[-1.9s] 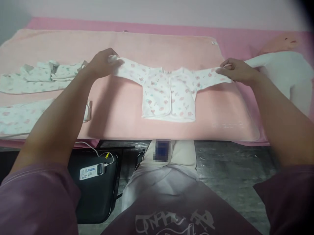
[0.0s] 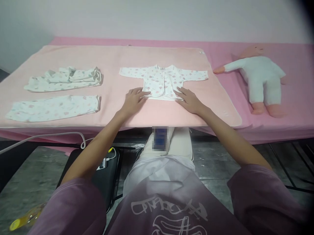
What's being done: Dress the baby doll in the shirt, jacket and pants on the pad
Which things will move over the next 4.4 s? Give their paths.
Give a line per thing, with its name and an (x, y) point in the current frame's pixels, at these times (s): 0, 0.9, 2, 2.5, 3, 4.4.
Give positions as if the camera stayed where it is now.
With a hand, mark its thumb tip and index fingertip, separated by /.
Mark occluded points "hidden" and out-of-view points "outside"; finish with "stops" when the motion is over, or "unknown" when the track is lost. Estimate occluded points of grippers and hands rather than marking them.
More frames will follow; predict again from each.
left hand: (147, 97)/(150, 93) (150, 92)/(148, 94) (171, 77)/(168, 72) unknown
right hand: (176, 100)/(172, 91) (179, 95)/(180, 97) (163, 99)/(169, 98) (167, 92)/(170, 96) (191, 74)/(190, 82) (160, 82)/(165, 86)

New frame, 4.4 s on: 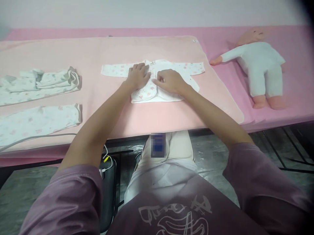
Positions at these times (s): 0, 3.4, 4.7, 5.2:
left hand: (155, 70)/(152, 67) (135, 58)/(127, 63) (152, 71)/(148, 60) (148, 78)/(144, 68)
right hand: (152, 81)/(158, 84) (121, 90)/(120, 89) (161, 73)/(161, 61) (165, 80)/(164, 70)

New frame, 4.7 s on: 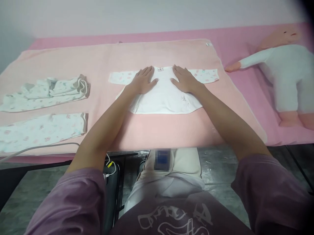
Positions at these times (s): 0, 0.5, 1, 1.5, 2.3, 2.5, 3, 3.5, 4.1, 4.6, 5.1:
left hand: (159, 79)/(157, 67) (156, 85)/(152, 75) (146, 110)/(147, 97) (131, 105)/(130, 91) (128, 74)/(120, 65) (136, 76)/(128, 62) (145, 84)/(139, 74) (143, 92)/(140, 80) (142, 109)/(141, 96) (141, 179)/(146, 168) (145, 220)/(155, 207)
right hand: (170, 80)/(170, 67) (173, 87)/(173, 76) (189, 116)/(184, 101) (203, 102)/(201, 84) (197, 74)/(204, 62) (191, 77)/(194, 61) (181, 87)/(183, 75) (182, 94)/(185, 79) (187, 115)/(187, 99) (205, 182)/(197, 176) (193, 217)/(186, 200)

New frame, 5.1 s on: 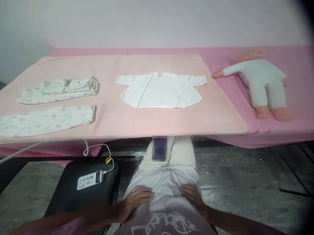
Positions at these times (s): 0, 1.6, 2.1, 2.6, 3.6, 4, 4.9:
left hand: (140, 215)/(152, 200) (124, 217)/(139, 203) (126, 216)/(140, 201) (127, 214)/(139, 200) (133, 217)/(137, 202) (138, 210)/(138, 199) (142, 196)/(149, 187)
right hand: (190, 216)/(183, 196) (195, 216)/(181, 201) (195, 219)/(181, 200) (195, 219)/(181, 204) (199, 224)/(186, 202) (200, 222)/(186, 203) (192, 213)/(184, 195)

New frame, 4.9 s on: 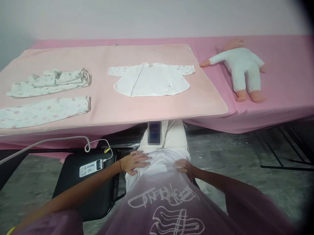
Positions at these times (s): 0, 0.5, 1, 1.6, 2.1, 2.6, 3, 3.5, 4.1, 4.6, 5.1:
left hand: (140, 174)/(146, 168) (150, 139)/(153, 132) (150, 137)/(152, 130) (137, 149)/(136, 142) (171, 158)/(161, 155) (167, 162)/(164, 162) (168, 163)/(165, 164) (165, 158)/(166, 158) (163, 163)/(162, 163) (140, 175)/(153, 169) (139, 170)/(148, 175)
right hand: (184, 185)/(177, 173) (186, 186)/(177, 172) (186, 188)/(177, 173) (186, 184)/(177, 171) (187, 183)/(178, 170) (187, 183)/(178, 170) (183, 172)/(176, 167) (174, 155)/(172, 158) (174, 155)/(172, 158) (181, 163)/(174, 160) (181, 163)/(175, 161)

